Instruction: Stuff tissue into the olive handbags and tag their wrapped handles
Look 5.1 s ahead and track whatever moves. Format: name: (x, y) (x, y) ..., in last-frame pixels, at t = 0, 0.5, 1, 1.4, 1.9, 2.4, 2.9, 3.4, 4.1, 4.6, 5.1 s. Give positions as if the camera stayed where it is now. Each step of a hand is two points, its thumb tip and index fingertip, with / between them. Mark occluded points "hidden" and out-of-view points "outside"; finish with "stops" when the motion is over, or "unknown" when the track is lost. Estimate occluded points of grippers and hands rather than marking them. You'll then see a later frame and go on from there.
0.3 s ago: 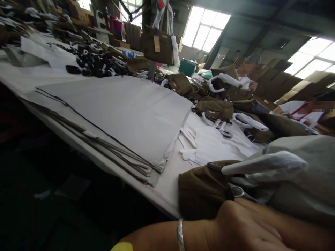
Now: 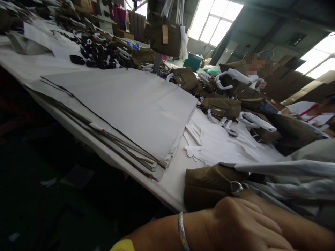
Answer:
olive handbag with wrapped handles and leopard charm: (222, 192) (227, 188) (255, 215) outside outside outside outside (289, 239) (298, 227) (314, 237) (293, 247)
large crumpled stuffing paper: hidden hidden outside outside outside outside (305, 238) (271, 210) hidden hidden hidden
left hand: outside (303, 245)/(266, 249) outside outside (326, 224)/outside (331, 238)/outside (271, 247)/outside (269, 235)/(269, 239) unknown

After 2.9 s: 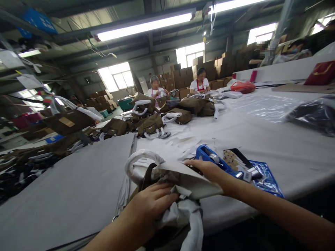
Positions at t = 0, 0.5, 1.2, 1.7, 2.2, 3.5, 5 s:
olive handbag with wrapped handles and leopard charm: (160, 213) (161, 201) (175, 182) (178, 181) (177, 197) (157, 205) (153, 223)
large crumpled stuffing paper: (183, 183) (177, 179) hidden hidden hidden hidden hidden
left hand: (165, 214)/(182, 198) (182, 198)/(184, 200) unknown
right hand: (190, 181)/(182, 168) (185, 183)/(191, 185) (179, 204)/(188, 209) (184, 197)/(200, 205) (190, 183)/(201, 191) (195, 163)/(195, 159) (171, 184)/(166, 175)

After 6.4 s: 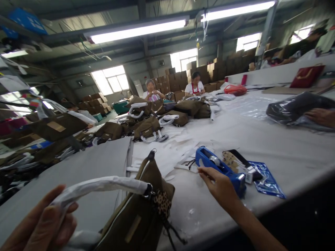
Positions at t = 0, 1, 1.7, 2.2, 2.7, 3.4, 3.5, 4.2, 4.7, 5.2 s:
olive handbag with wrapped handles and leopard charm: hidden hidden hidden (141, 216) (136, 235) (142, 216) (142, 215) (139, 225) (134, 237) (123, 246)
white serrated paper tag: hidden hidden (164, 179) (180, 171) (161, 190) (167, 170) (163, 175) (156, 182) (142, 172) (141, 169)
spare white paper tag strip: hidden hidden (164, 179) (181, 174) (167, 190) (190, 208) (189, 207) (180, 199) (175, 194) (203, 204)
right hand: (201, 175)/(198, 170) (179, 171)/(179, 167) (173, 184)/(175, 187) (181, 171)/(178, 179) (164, 188)/(163, 200) (179, 183)/(174, 191) (176, 187)/(172, 196) (156, 186)/(153, 197) (138, 185)/(140, 196) (146, 181)/(139, 170)

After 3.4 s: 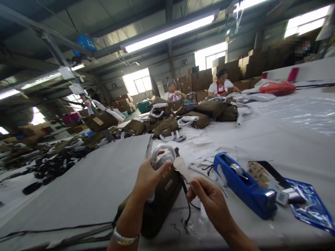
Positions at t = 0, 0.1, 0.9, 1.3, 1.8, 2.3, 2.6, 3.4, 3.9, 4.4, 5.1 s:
olive handbag with wrapped handles and leopard charm: (157, 202) (157, 201) (155, 207) (151, 214) (144, 216) (148, 218) (146, 220) (154, 211) (161, 197) (158, 193) (157, 200)
white serrated paper tag: (182, 169) (178, 173) (170, 178) (158, 167) (155, 164) (160, 170) (157, 169) (171, 179) (154, 160) (149, 196) (140, 205)
spare white paper tag strip: (203, 211) (202, 210) (193, 200) (188, 194) (217, 210) stops
thin black tag string: hidden hidden hidden hidden hidden hidden hidden hidden (213, 180) (204, 186) (228, 213)
left hand: (171, 161)/(164, 153) (170, 161)/(166, 153) (146, 158)/(151, 150) (151, 160)/(158, 170) (149, 158)/(151, 156) (153, 172)/(159, 163) (150, 167)/(153, 156) (146, 163)/(143, 148) (156, 161)/(157, 153) (150, 204)/(146, 197) (195, 232)/(200, 235)
right hand: (193, 182)/(187, 188) (189, 185)/(184, 193) (170, 180)/(167, 189) (156, 175)/(157, 184) (163, 172)/(158, 162) (156, 173)/(167, 181) (155, 171)/(159, 179) (179, 176)/(167, 172) (222, 191)/(214, 184) (206, 190)/(200, 190) (238, 207)/(233, 209)

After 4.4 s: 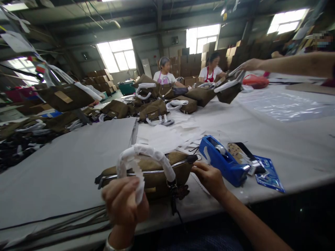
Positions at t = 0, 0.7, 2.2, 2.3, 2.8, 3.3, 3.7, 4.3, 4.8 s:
white serrated paper tag: (139, 180) (129, 190) stops
thin black tag string: (193, 166) (220, 188) (182, 204) (187, 196) (184, 190) (176, 191) (177, 190) (171, 190) (181, 191)
left hand: (140, 188)/(136, 181) (187, 207)/(191, 209) (176, 204)/(174, 197) (177, 205)/(173, 196) (176, 204)/(172, 194) (166, 198)/(170, 192) (169, 195)/(171, 192) (157, 195)/(159, 192) (157, 195)/(160, 195)
right hand: (194, 169)/(188, 169) (229, 182)/(224, 183) (187, 205)/(185, 210) (193, 197)/(189, 199) (195, 193)/(187, 189) (192, 190)/(183, 188) (192, 191)/(183, 187) (188, 189)/(184, 187) (203, 196)/(198, 191)

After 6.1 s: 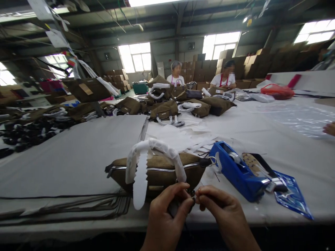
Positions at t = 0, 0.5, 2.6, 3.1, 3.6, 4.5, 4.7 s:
small white tissue sheet: hidden hidden (179, 138) (195, 117) (231, 219) (194, 220) (190, 217)
right hand: (197, 198)/(196, 197) (194, 200)/(192, 199) (178, 138)/(181, 137) (202, 118)/(201, 116) (252, 222)/(240, 207) (199, 212)/(187, 202) (200, 201)/(187, 197)

